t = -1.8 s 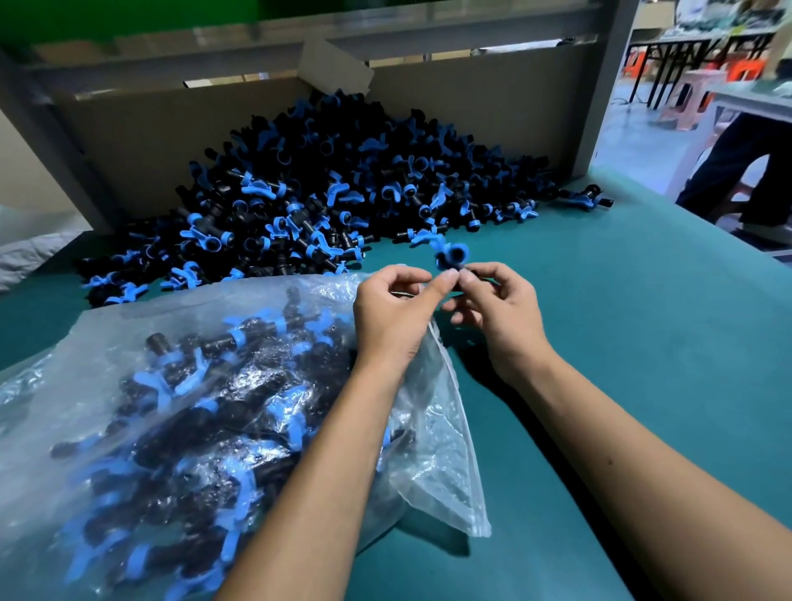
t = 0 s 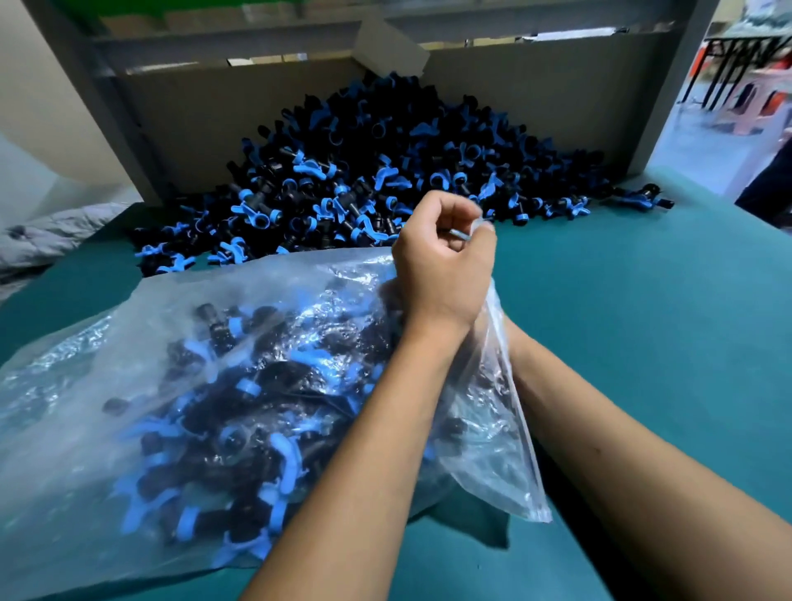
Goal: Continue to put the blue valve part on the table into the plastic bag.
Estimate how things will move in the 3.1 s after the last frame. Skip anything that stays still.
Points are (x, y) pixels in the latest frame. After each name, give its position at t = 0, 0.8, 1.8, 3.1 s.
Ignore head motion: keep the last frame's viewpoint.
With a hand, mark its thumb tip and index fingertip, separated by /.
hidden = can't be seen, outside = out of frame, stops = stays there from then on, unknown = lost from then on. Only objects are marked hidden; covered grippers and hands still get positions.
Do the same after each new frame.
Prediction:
black valve with blue handle: hidden hidden (501, 289) (491, 275)
left hand: (475, 232)/(474, 225) (452, 304)/(463, 298) (479, 269)/(480, 284) (491, 278)/(475, 283)
right hand: (441, 302)/(439, 303) (471, 261)/(449, 228) (512, 267)/(507, 270) (503, 275)/(512, 268)

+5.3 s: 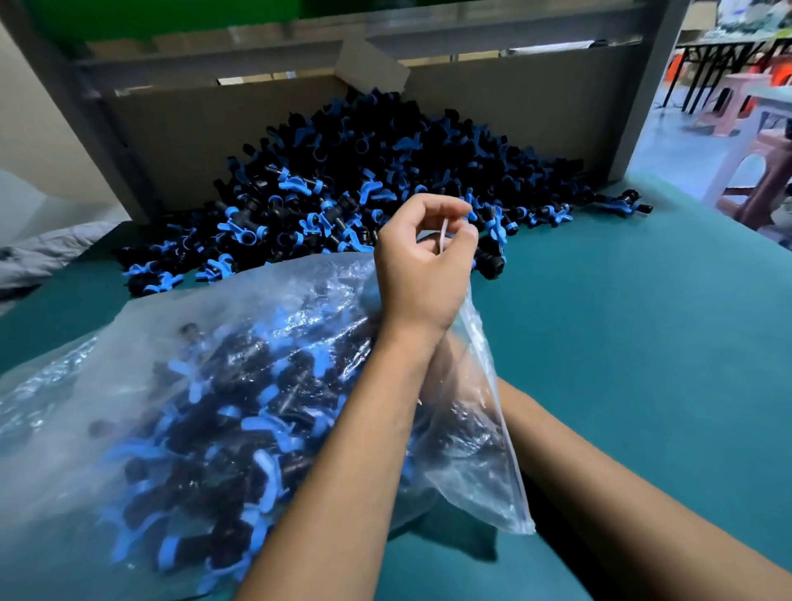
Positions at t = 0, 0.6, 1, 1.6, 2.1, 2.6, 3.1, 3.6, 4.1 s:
black valve with blue handle: (489, 261) (476, 260) (488, 268) (486, 284) (495, 273) (488, 273) (469, 283) (471, 286) (466, 268)
black valve with blue handle: (494, 229) (494, 229) (517, 249) (549, 275) stops
left hand: (457, 234)/(461, 218) (440, 307)/(449, 295) (437, 305)/(447, 290) (431, 284)/(442, 279) (452, 268)/(469, 277) (472, 280)/(466, 283) (448, 277)/(452, 279) (456, 285)/(455, 286) (432, 271)/(434, 281)

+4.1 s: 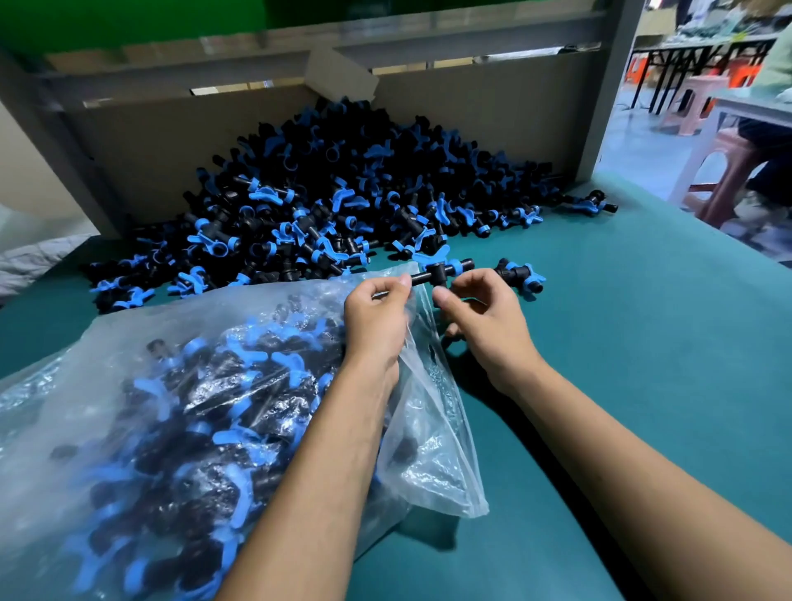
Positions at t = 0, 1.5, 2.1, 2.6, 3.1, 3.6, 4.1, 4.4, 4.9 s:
black valve with blue handle: (520, 276) (520, 276) (520, 276) (507, 273) (448, 276) (438, 283) (433, 283) (430, 295) (425, 271)
left hand: (403, 277)/(406, 286) (425, 228)/(431, 221) (432, 240)/(440, 233) (381, 328)/(420, 307) (402, 274)/(412, 304) (428, 290)/(419, 291) (407, 279)/(402, 287) (425, 297)/(416, 298) (402, 271)/(399, 290)

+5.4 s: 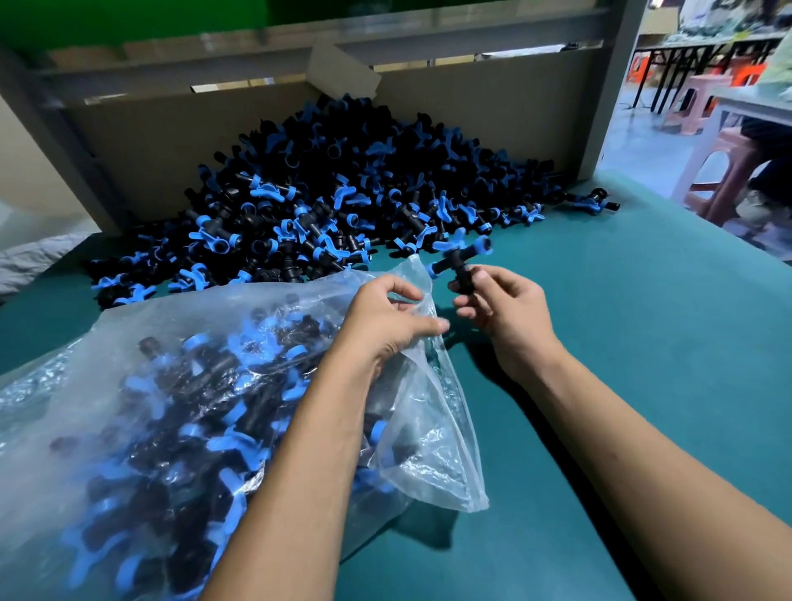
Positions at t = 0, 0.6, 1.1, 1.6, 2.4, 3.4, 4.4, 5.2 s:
clear plastic bag of valves: (234, 429) (234, 421) (221, 430) (210, 417) (228, 417) stops
black valve with blue handle: (459, 257) (423, 304) hidden hidden hidden hidden hidden hidden
black valve with blue handle: hidden hidden hidden hidden hidden (450, 289) (449, 281) (435, 278)
left hand: (448, 324)/(420, 302) (380, 260)/(384, 264) (440, 231)/(440, 244) (401, 217)/(400, 227) (383, 292)/(388, 288) (405, 294)/(424, 289) (414, 289)/(417, 298) (407, 283)/(415, 302)
right hand: (472, 274)/(462, 281) (443, 318)/(444, 300) unknown

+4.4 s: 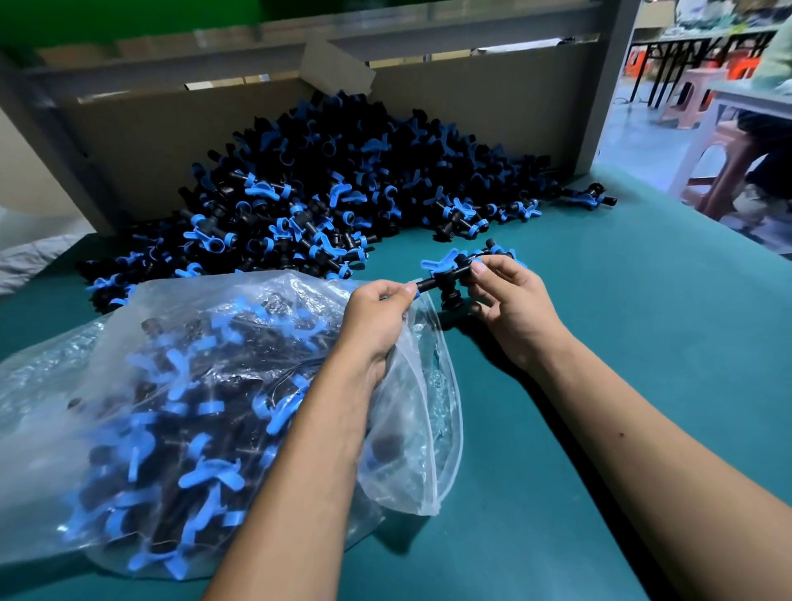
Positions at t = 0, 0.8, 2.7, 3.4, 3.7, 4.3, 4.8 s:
black valve with blue handle: (470, 262) (470, 262) (470, 262) (459, 281) (450, 266) (433, 267) (440, 271)
left hand: (410, 287)/(414, 296) (404, 281)/(411, 299) (413, 245)/(430, 232) (401, 306)/(410, 300) (424, 279)/(417, 283) (425, 273)/(425, 282) (411, 276)/(411, 289)
right hand: (468, 268)/(472, 269) (424, 300)/(454, 282) (384, 297)/(380, 298) (472, 287)/(466, 279) (467, 276)/(466, 272) (441, 283)/(437, 267) (470, 270)/(465, 268)

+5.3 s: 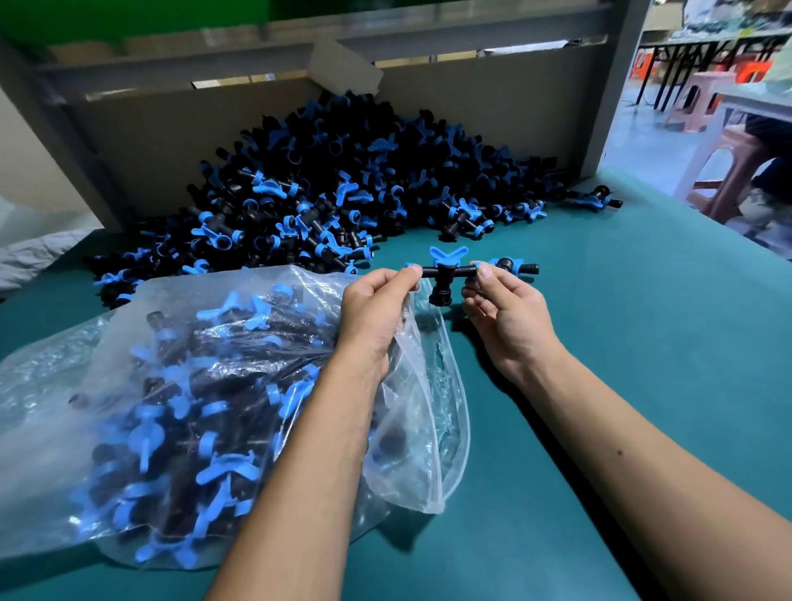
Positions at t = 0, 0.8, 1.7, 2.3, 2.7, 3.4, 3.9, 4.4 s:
black valve with blue handle: (445, 271) (476, 250) hidden hidden hidden hidden hidden hidden
black valve with blue handle: (511, 269) (511, 269) (511, 269) (511, 269) (481, 274) (424, 283) (438, 287) (438, 277)
left hand: (416, 270)/(415, 285) (419, 275)/(406, 281) (407, 228)/(419, 221) (431, 235)/(444, 228) (409, 294)/(420, 285) (416, 261)/(412, 304) (431, 281)/(440, 289) (429, 278)/(428, 288)
right hand: (478, 271)/(474, 268) (482, 267)/(471, 275) (401, 333)/(405, 331) unknown

